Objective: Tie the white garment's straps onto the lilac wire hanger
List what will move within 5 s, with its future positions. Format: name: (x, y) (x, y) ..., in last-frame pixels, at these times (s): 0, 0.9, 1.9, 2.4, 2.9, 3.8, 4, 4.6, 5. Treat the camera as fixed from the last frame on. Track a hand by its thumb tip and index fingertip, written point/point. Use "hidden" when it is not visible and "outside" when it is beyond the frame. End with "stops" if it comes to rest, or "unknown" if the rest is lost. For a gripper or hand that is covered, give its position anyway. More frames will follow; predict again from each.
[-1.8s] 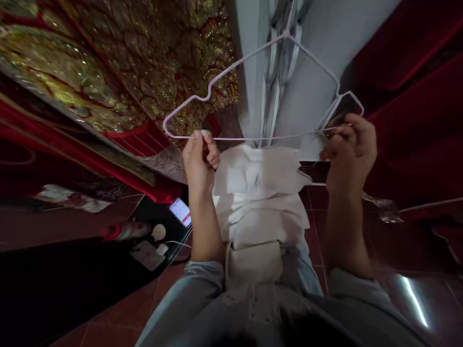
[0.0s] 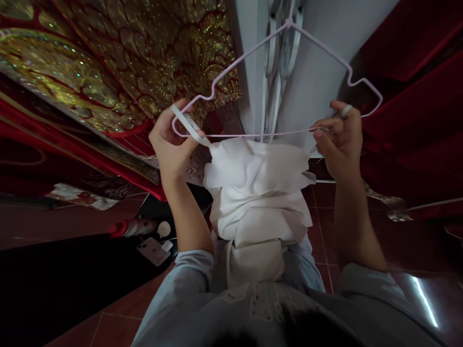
lilac wire hanger: (281, 90) (276, 87) (288, 92) (293, 88) (290, 91) (284, 91) (289, 89) (279, 92) (278, 92)
left hand: (197, 120)/(177, 108) (157, 106)/(181, 133) (163, 109)/(185, 133) (157, 112)/(189, 132) (158, 109)/(189, 133) (180, 95)/(207, 107) (142, 109)/(156, 97) (169, 112)/(201, 140) (154, 109)/(196, 138)

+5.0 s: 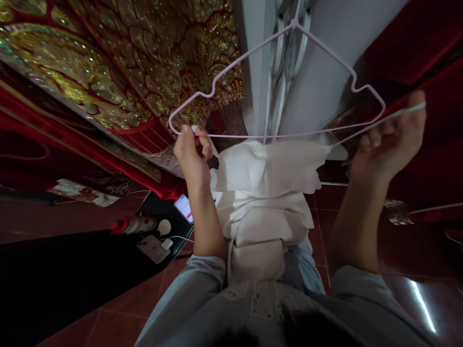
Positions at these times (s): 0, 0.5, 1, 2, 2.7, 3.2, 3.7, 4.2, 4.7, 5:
lilac wire hanger: (284, 93) (297, 90) (291, 94) (285, 94) (284, 94) (284, 94) (288, 94) (285, 94) (278, 93) (277, 94)
left hand: (160, 108)/(200, 137) (177, 131)/(184, 129) (212, 115)/(192, 104) (174, 107)/(191, 137) (178, 106)/(189, 139) (180, 108)/(194, 139) (185, 99)/(204, 107) (147, 119)/(155, 111) (197, 122)/(211, 138) (195, 121)/(211, 138)
right hand: (398, 121)/(404, 98) (314, 143)/(335, 114) (308, 145)/(323, 122) (371, 117)/(390, 102) (335, 114)/(355, 91) (289, 159)/(296, 136) (286, 156)/(295, 138) (287, 158)/(296, 138) (332, 133)/(329, 130) (365, 98)/(381, 73)

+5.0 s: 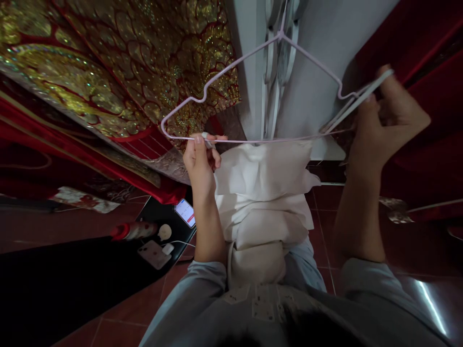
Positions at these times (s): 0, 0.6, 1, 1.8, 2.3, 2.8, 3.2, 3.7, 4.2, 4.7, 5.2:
lilac wire hanger: (271, 98) (278, 96) (283, 95) (273, 98) (270, 99) (279, 98) (275, 98) (277, 98) (270, 98) (269, 98) (283, 96)
left hand: (192, 127)/(208, 143) (209, 139)/(214, 141) (199, 125)/(185, 113) (159, 102)/(189, 140) (164, 99)/(189, 142) (194, 122)/(207, 138) (234, 144)/(236, 147) (146, 117)/(155, 109) (181, 115)/(206, 140) (184, 116)/(205, 141) (182, 140)/(184, 138)
right hand: (356, 100)/(370, 76) (306, 142)/(310, 125) (309, 143)/(311, 125) (358, 135)/(382, 118) (332, 116)/(355, 93) (277, 157)/(278, 136) (273, 157)/(276, 136) (278, 156)/(280, 136) (322, 126)/(322, 119) (396, 114)/(385, 108) (302, 137)/(304, 137)

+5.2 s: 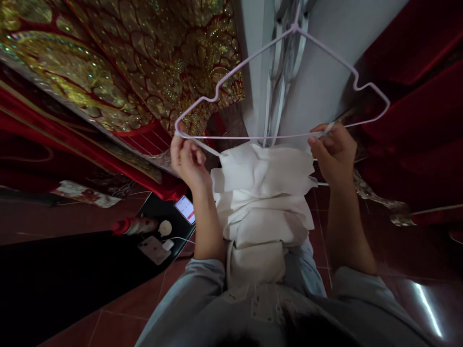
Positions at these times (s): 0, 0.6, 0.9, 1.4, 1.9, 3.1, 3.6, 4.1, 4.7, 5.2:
lilac wire hanger: (287, 93) (290, 95) (289, 94) (290, 95) (280, 94) (279, 97) (276, 98) (274, 99) (291, 98) (292, 97)
left hand: (184, 137)/(186, 135) (166, 132)/(167, 133) (203, 133)/(179, 116) (205, 107)/(196, 115) (167, 103)/(188, 136) (240, 150)/(240, 150) (174, 141)/(177, 134) (194, 131)/(210, 143) (203, 128)/(218, 144) (173, 146)/(169, 140)
right hand: (306, 136)/(308, 137) (312, 135)/(315, 135) (307, 139)/(313, 135) (306, 142)/(313, 136) (372, 121)/(382, 112) (278, 153)/(282, 140) (281, 155)/(281, 141) (322, 140)/(327, 131) (358, 150)/(367, 132) (301, 153)/(303, 131)

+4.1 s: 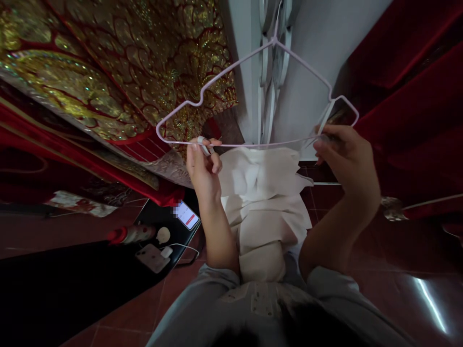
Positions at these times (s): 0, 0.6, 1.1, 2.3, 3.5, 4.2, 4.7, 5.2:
lilac wire hanger: (265, 104) (281, 102) (281, 102) (274, 103) (265, 102) (265, 102) (266, 103) (277, 100)
left hand: (189, 136)/(205, 147) (198, 133)/(213, 148) (169, 151)/(165, 145) (190, 126)/(200, 143) unknown
right hand: (312, 141)/(317, 133) (346, 150)/(354, 132) (293, 154)/(294, 133) (376, 126)/(394, 115) (266, 160)/(264, 141) (274, 160)/(271, 145) (331, 116)/(328, 105) unknown

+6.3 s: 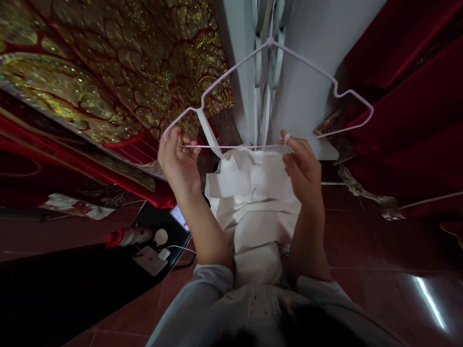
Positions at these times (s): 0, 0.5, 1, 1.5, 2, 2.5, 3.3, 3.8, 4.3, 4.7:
lilac wire hanger: (270, 104) (271, 104) (274, 103) (265, 103) (264, 104) (258, 102) (267, 101) (277, 101) (275, 100) (272, 100)
left hand: (175, 123)/(182, 131) (178, 127)/(193, 148) (184, 128)/(198, 150) (218, 146)/(220, 153) (82, 118)/(141, 108) (189, 133)/(206, 144) (198, 137)/(216, 145) (168, 133)/(162, 127) (185, 116)/(190, 124) (182, 133)/(200, 146)
right hand: (285, 157)/(277, 137) (361, 127)/(384, 111) unknown

